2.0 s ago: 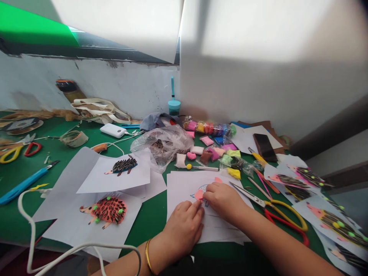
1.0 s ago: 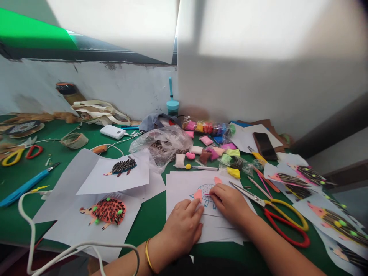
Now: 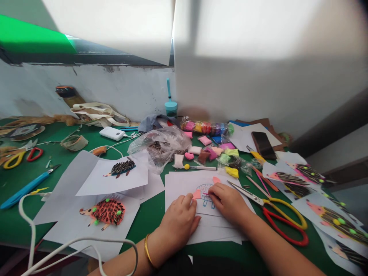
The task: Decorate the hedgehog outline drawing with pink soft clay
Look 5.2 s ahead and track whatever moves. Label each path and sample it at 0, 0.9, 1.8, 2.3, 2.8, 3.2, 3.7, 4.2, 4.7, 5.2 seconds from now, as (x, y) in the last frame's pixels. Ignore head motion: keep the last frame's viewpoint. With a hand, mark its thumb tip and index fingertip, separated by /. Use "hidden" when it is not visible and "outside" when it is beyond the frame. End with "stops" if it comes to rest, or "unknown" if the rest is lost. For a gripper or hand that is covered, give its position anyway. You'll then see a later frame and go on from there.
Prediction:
left hand: (196, 216)/(197, 202) (185, 196)/(189, 196) (187, 195)/(190, 195) (185, 195)/(189, 195) (191, 197)/(191, 198) (190, 198)/(192, 197) (188, 202)/(193, 196) stops

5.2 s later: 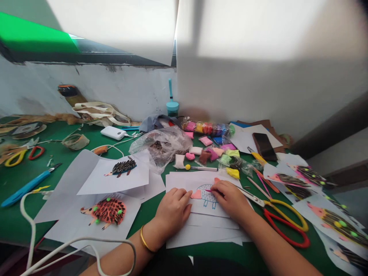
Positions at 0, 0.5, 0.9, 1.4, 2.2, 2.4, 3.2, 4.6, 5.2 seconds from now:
left hand: (189, 204)/(194, 195) (189, 204)/(192, 197) (189, 206)/(192, 198) (191, 207)/(195, 197) (191, 208)/(195, 194) (192, 208)/(194, 194) (191, 207)/(199, 192) (198, 209)/(202, 199) (192, 213)/(194, 198)

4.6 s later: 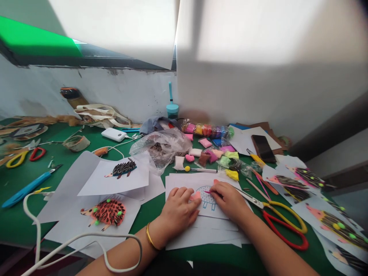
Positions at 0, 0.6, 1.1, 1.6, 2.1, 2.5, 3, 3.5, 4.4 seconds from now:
pink plastic clay sculpting tool: (209, 192) (209, 193) (192, 196) (191, 197) (192, 196) (193, 196) (195, 197) (197, 195) (193, 196)
left hand: (198, 210)/(201, 201) (191, 215)/(194, 200) stops
right hand: (212, 192)/(210, 193) (213, 193)/(210, 194) (192, 194)/(196, 195) (194, 194)/(196, 197) (193, 194)/(196, 196) (193, 196)/(197, 196) (193, 195)/(199, 196) (197, 192)/(201, 194) (193, 194)/(198, 196)

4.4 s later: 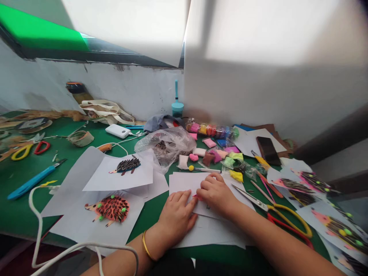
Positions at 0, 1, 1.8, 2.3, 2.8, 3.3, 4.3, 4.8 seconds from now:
pink plastic clay sculpting tool: (196, 195) (196, 195) (208, 191) stops
left hand: (195, 214)/(197, 198) (194, 214)/(197, 197) (195, 213)/(196, 195) (196, 214)/(196, 194) (198, 208)/(201, 196) (198, 208)/(200, 198) (200, 209)/(201, 195) (205, 217)/(203, 194)
right hand: (197, 194)/(201, 196) (198, 193)/(201, 197) (212, 191)/(209, 192) (216, 190)/(212, 190) stops

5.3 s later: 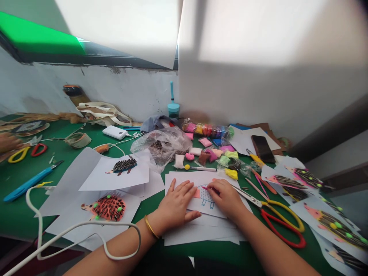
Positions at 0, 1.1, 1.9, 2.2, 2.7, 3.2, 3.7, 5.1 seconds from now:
pink plastic clay sculpting tool: (206, 188) (206, 188) (206, 188) (206, 188) (207, 188) (210, 183) (216, 191) (201, 197)
left hand: (200, 216)/(199, 189) (199, 211)/(197, 191) (189, 202)/(191, 198) (188, 198)/(193, 190) (184, 194)/(187, 196) (191, 207)/(192, 194) (192, 207)/(193, 192) (192, 208)/(192, 189)
right hand: (209, 189)/(207, 190) (209, 189)/(207, 190) (210, 188)/(207, 190) (209, 188)/(207, 190) (211, 189)/(208, 189) (212, 187)/(208, 183) (212, 188)/(208, 192) (197, 196)/(193, 198)

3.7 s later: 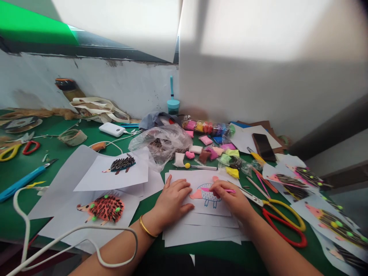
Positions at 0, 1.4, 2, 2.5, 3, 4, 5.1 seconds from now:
pink plastic clay sculpting tool: (218, 190) (202, 197) (202, 199) (202, 201) (205, 203) (212, 204) (211, 204)
right hand: (213, 187)/(209, 192) (198, 195)/(194, 197) (197, 198)/(195, 199) (198, 198)/(195, 201) (200, 199)/(194, 199) (210, 199)/(203, 202) (205, 202)/(201, 204)

